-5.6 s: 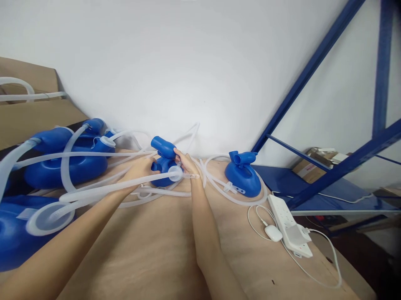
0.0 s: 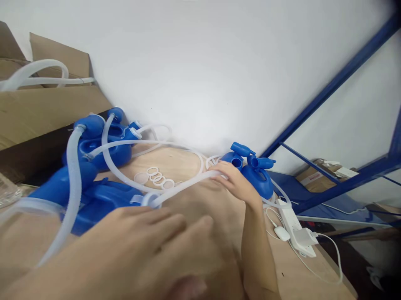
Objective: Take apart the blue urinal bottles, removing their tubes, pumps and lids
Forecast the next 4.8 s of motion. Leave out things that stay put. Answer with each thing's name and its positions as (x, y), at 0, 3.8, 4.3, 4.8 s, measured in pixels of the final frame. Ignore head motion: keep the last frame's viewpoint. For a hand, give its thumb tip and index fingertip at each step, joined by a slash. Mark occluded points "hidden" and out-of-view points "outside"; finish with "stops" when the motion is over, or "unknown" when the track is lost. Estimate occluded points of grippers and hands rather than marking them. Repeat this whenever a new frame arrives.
blue urinal bottle: (107, 204) (162, 256) stops
blue pump piece: (64, 184) (141, 205) (141, 206) (139, 209)
translucent tube with cap: (200, 177) (279, 236) stops
translucent lid with strap: hidden (132, 241) (126, 242) (120, 273)
left hand: (139, 215)/(153, 204) (139, 225)/(142, 218) (125, 228)/(138, 220) (138, 229)/(133, 232)
right hand: (210, 176)/(205, 174) (136, 216)/(137, 183) stops

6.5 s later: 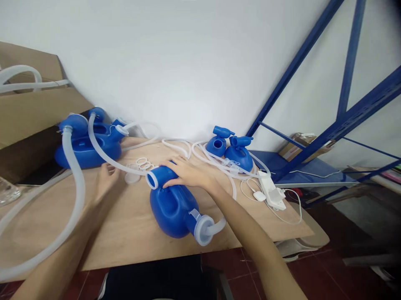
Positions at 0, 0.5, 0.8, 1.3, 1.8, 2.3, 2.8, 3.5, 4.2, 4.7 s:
blue urinal bottle: (174, 209) (174, 211) (174, 210) (174, 210) (177, 215) (174, 217) (180, 203) stops
blue pump piece: (164, 175) (164, 173) (162, 174) (162, 175) (165, 183) (157, 186) (162, 197) (173, 195) (164, 192) (156, 196)
translucent tube with cap: (232, 183) (232, 183) (232, 183) (232, 183) (232, 183) (232, 183) (189, 150) (196, 149) (185, 151) (177, 149)
white plastic ring: (152, 180) (152, 177) (150, 177) (129, 178) (123, 178) stops
left hand: (124, 166)/(122, 169) (158, 182)/(151, 182) (156, 184)/(144, 190) (138, 181)/(134, 188) (164, 194)/(155, 173) (161, 196)/(145, 180) (157, 216)/(153, 210) (169, 214)/(160, 200) (155, 201)/(145, 204) (157, 216)/(155, 213)
right hand: (162, 188)/(157, 166) (160, 185)/(159, 164) (161, 186)/(158, 165) (161, 187)/(157, 165) (167, 198)/(158, 157) (180, 243)/(169, 209) (182, 190)/(187, 191) (195, 164)/(198, 182) (181, 157)/(185, 173) (178, 153)/(186, 167)

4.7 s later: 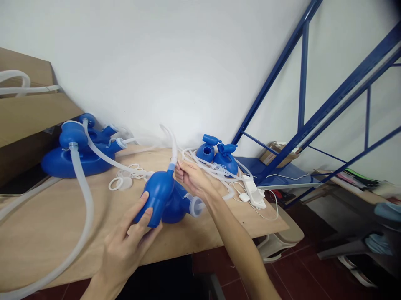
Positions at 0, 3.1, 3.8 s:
blue urinal bottle: (174, 205) (181, 200) (182, 209)
blue pump piece: (155, 196) (173, 177) (170, 191)
translucent tube with cap: (174, 153) (175, 162) (189, 185)
left hand: (155, 215)/(156, 209) (177, 201)/(171, 175) (177, 211)/(161, 186)
right hand: (176, 157)/(181, 170) (202, 212)/(199, 196) (197, 197)/(196, 201)

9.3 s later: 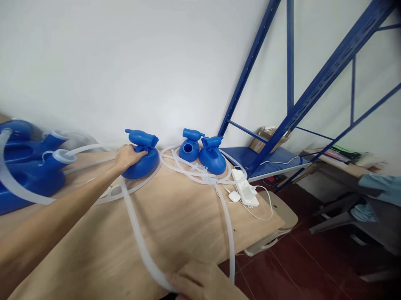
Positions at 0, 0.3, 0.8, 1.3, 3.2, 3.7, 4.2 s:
blue urinal bottle: (140, 163) (147, 165) (123, 142) (138, 162) stops
blue pump piece: (142, 138) (145, 144) (113, 113) (136, 140) stops
translucent tube with cap: (147, 258) (149, 253) (138, 254) (129, 255) (206, 177) (205, 175) hidden
left hand: (147, 150)/(137, 154) (151, 155)/(143, 156) (127, 129)/(115, 134) (143, 149)/(133, 150) (182, 145)/(180, 141) unknown
right hand: (170, 299)/(163, 276) (165, 287)/(163, 267) unknown

